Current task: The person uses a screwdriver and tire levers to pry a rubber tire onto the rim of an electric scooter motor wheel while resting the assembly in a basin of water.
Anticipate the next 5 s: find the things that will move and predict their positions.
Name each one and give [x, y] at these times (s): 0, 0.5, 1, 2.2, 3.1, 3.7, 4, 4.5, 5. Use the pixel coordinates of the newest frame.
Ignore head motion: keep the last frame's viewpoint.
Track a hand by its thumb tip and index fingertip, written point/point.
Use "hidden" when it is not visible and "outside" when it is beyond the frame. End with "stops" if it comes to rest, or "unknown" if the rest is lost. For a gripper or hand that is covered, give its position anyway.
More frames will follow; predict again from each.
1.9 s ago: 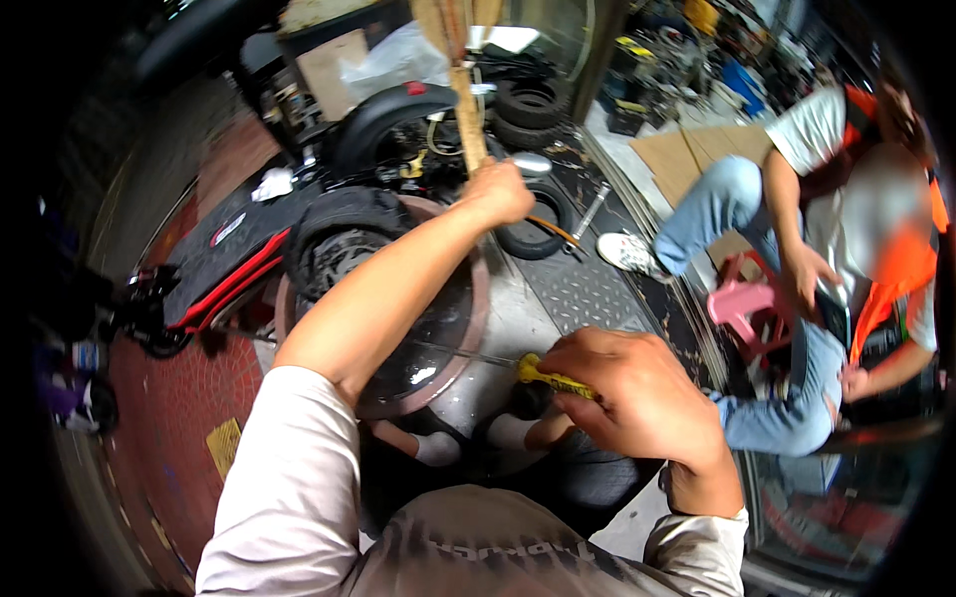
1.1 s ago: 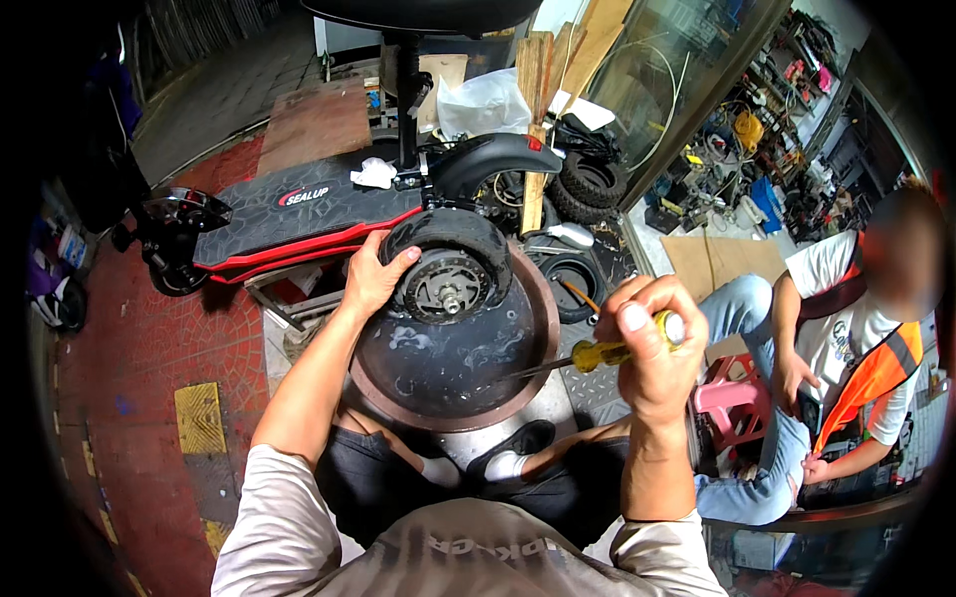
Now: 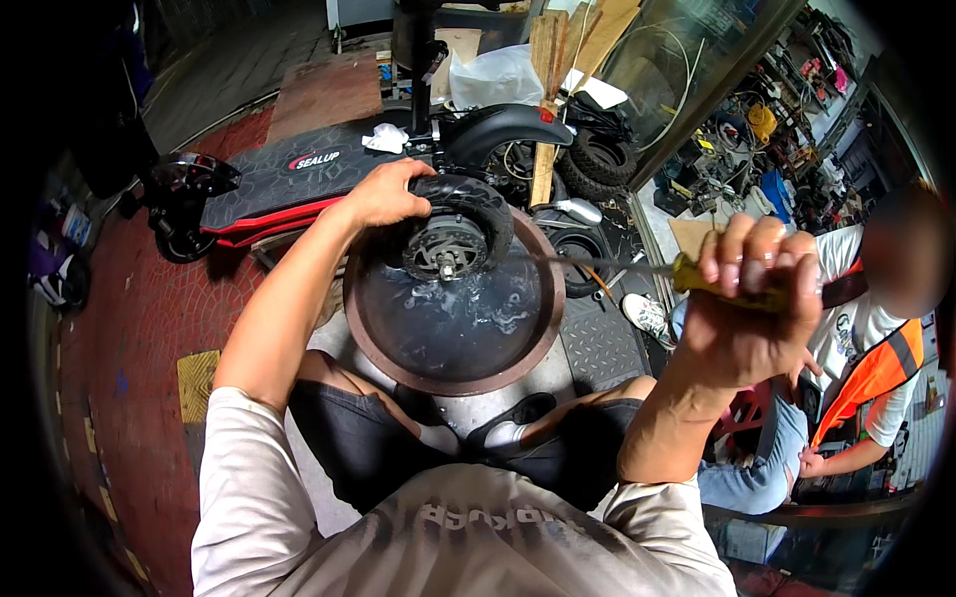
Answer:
long yellow-handled screwdriver: [675, 272] [670, 226] [645, 217] [570, 371] [615, 384] [596, 398] [595, 384] [539, 373] [465, 363]
scooter motor wheel hub with brake disc: [447, 251] [454, 248] [458, 244] [459, 249] [463, 251] stops
left hand: [425, 209]/[432, 175] [443, 204]/[445, 174] [451, 204]/[449, 177] [450, 203]/[449, 173] [435, 226]/[440, 174] [424, 254]/[435, 185] [431, 244]/[449, 183] stops
right hand: [817, 272]/[785, 269] [824, 272]/[793, 220] [793, 231]/[740, 194] [585, 425]/[586, 389] [641, 421]/[637, 389] [624, 442]/[623, 403] [628, 427]/[637, 391] [599, 439]/[597, 386] [519, 422]/[513, 385]

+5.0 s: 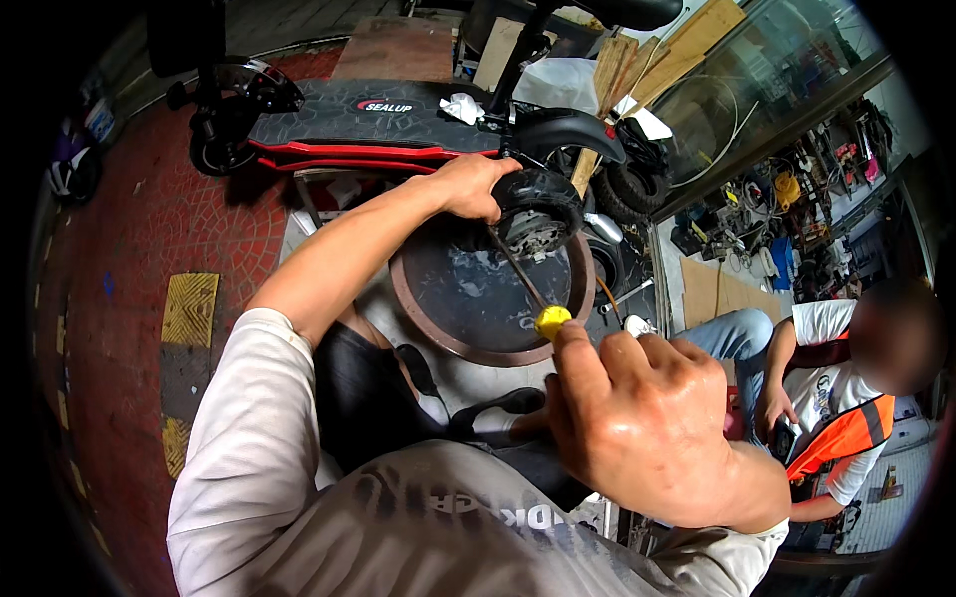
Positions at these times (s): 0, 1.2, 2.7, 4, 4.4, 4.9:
long yellow-handled screwdriver: [550, 316] [631, 348] [612, 141] [680, 241] [656, 298] [598, 327]
black rubber scooter tire: [536, 199] [533, 212] [530, 232] [519, 251] [517, 254] [502, 252]
scooter motor wheel hub with brake disc: [532, 231] [512, 241] [528, 198] [529, 215] [535, 216] [513, 209]
left hand: [491, 218]/[517, 168] [523, 207]/[521, 165] [507, 252]/[511, 202] [497, 258]/[507, 197] [496, 261]/[508, 200] [491, 260]/[500, 200]
right hand: [586, 380]/[591, 343] [655, 377]/[676, 355] [649, 93]/[641, 98] [724, 252]/[738, 254] [649, 343]/[693, 342] [595, 371]/[626, 382]

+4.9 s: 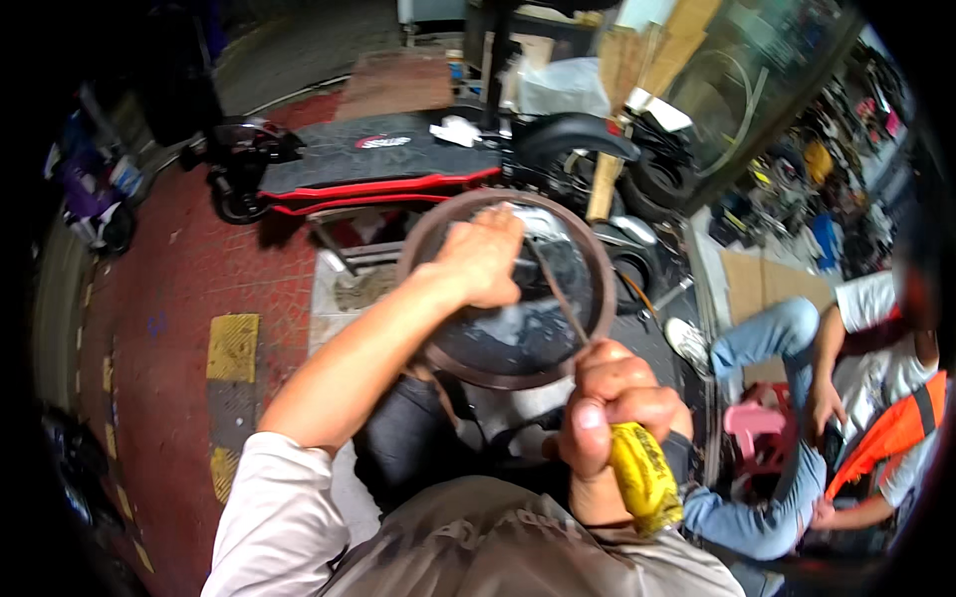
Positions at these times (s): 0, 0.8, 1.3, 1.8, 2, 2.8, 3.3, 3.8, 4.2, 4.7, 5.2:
long yellow-handled screwdriver: [592, 355] [586, 385] [578, 385] [565, 389] [566, 388] [572, 393] [575, 378] [580, 376] [598, 374] [610, 377] [749, 238]
black rubber scooter tire: [529, 275] [557, 284] [550, 283] [542, 282] [543, 285] [530, 277] [529, 267] [552, 278] stops
scooter motor wheel hub with brake disc: [535, 230] [553, 232] [552, 230] [551, 228] [552, 227] [536, 221] [533, 218] [540, 216] [554, 219] [564, 224] [565, 232]
left hand: [516, 284]/[522, 221] [520, 286]/[527, 237] [523, 286]/[528, 236] [525, 287]/[530, 233] [528, 286]/[533, 230] [504, 278]/[486, 227] [506, 274]/[484, 231] [514, 220]/[513, 184] [533, 225]/[526, 189] [543, 218]/[550, 195] [547, 227]/[550, 201]
right hand: [588, 404]/[624, 417] [565, 422]/[590, 438] [556, 436]/[579, 446] [541, 435]/[563, 448] [542, 439]/[565, 445] [544, 438]/[567, 447] [544, 430]/[566, 441] [553, 426]/[578, 439] [578, 432]/[600, 438] [599, 430]/[619, 438] [825, 192]/[806, 211]

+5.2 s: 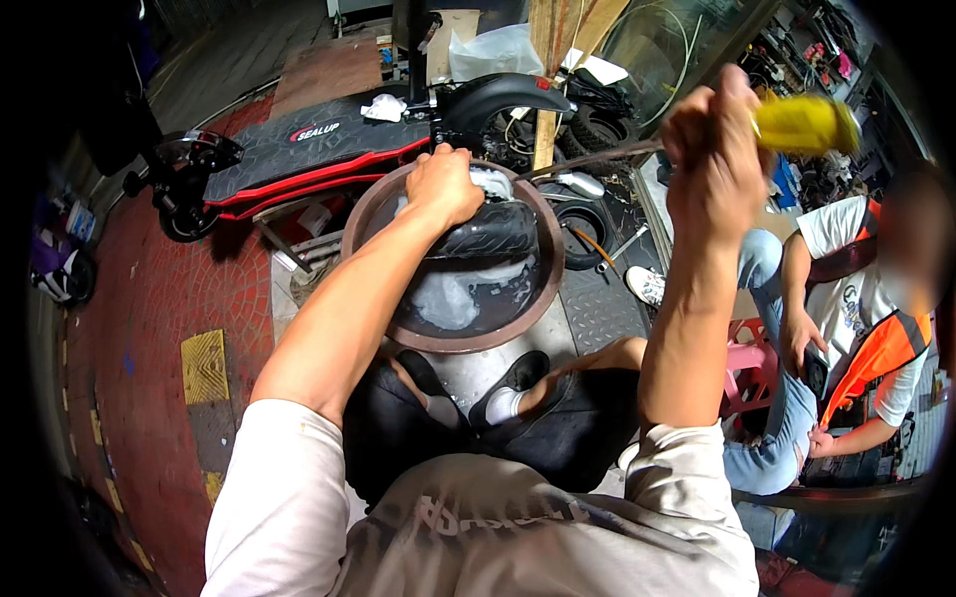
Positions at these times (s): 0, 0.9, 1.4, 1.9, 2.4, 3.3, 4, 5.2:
long yellow-handled screwdriver: [665, 143] [642, 107] [628, 106] [638, 220] [645, 214] [631, 148] [598, 280] [611, 277]
scooter motor wheel hub with brake disc: [484, 188] [480, 187] [480, 188] [473, 186] [469, 184] [467, 186] [466, 180] [458, 184]
left hand: [464, 185]/[464, 161] [458, 187]/[459, 161] [455, 187]/[459, 159] [447, 184]/[451, 157] [434, 182]/[440, 153] [432, 187]/[432, 157] [433, 172]/[432, 147] [422, 169]/[423, 144]
right hand: [737, 84]/[721, 107] [684, 44]/[683, 65] [659, 37]/[662, 66] [715, 195]/[694, 215] [720, 189]/[702, 209] [676, 90]/[672, 121] [659, 283]/[637, 292] [595, 243]/[596, 269]

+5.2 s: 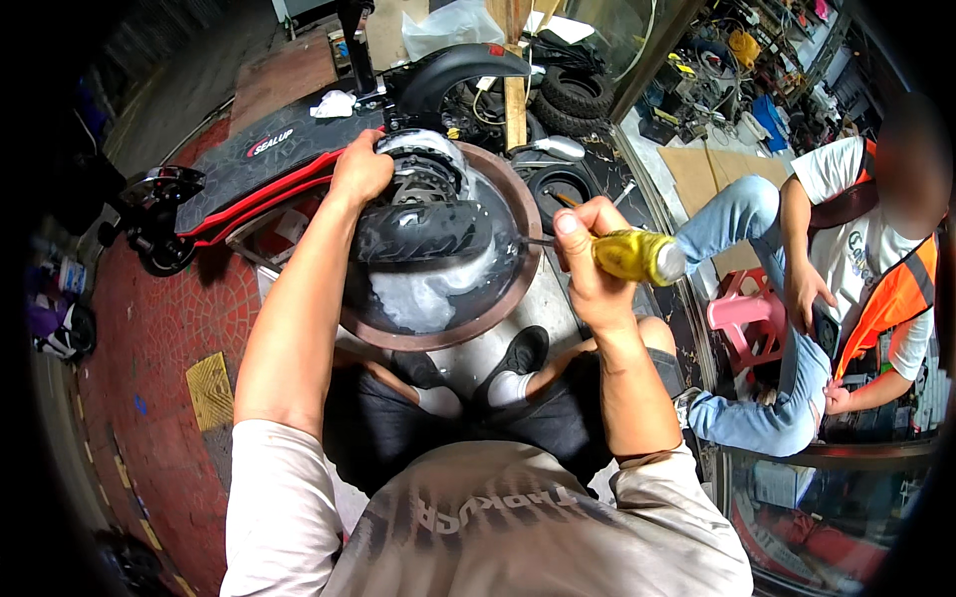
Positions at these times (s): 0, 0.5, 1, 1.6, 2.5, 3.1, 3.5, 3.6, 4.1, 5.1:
long yellow-handled screwdriver: [590, 248] [653, 253] [719, 251] [543, 302] [543, 302] hidden hidden hidden hidden hidden
black rubber scooter tire: [423, 233] [423, 233] [423, 233] [423, 233] [428, 229] [431, 238] [414, 254] [405, 255] [393, 255] [386, 202]
scooter motor wheel hub with brake disc: [421, 169] [423, 170] [420, 167] [420, 166] [404, 180] [422, 178] [419, 200] [416, 201] [413, 206] [401, 237]
left hand: [381, 160]/[379, 133] [378, 160]/[377, 134] [379, 159]/[377, 132] [377, 155]/[358, 136] [402, 266]/[401, 204] [373, 256]/[404, 197] [348, 268]/[379, 207] [339, 269]/[370, 206] [318, 268]/[349, 203] [331, 219]/[354, 147]
right hand: [561, 215]/[569, 243] [713, 214]/[693, 239] [704, 227]/[701, 245] [586, 155]/[593, 145] [414, 170]/[419, 135] [417, 159]/[421, 120] [414, 182]/[412, 145] [415, 184]/[414, 149] [418, 189]/[415, 160] [391, 192]/[394, 129]

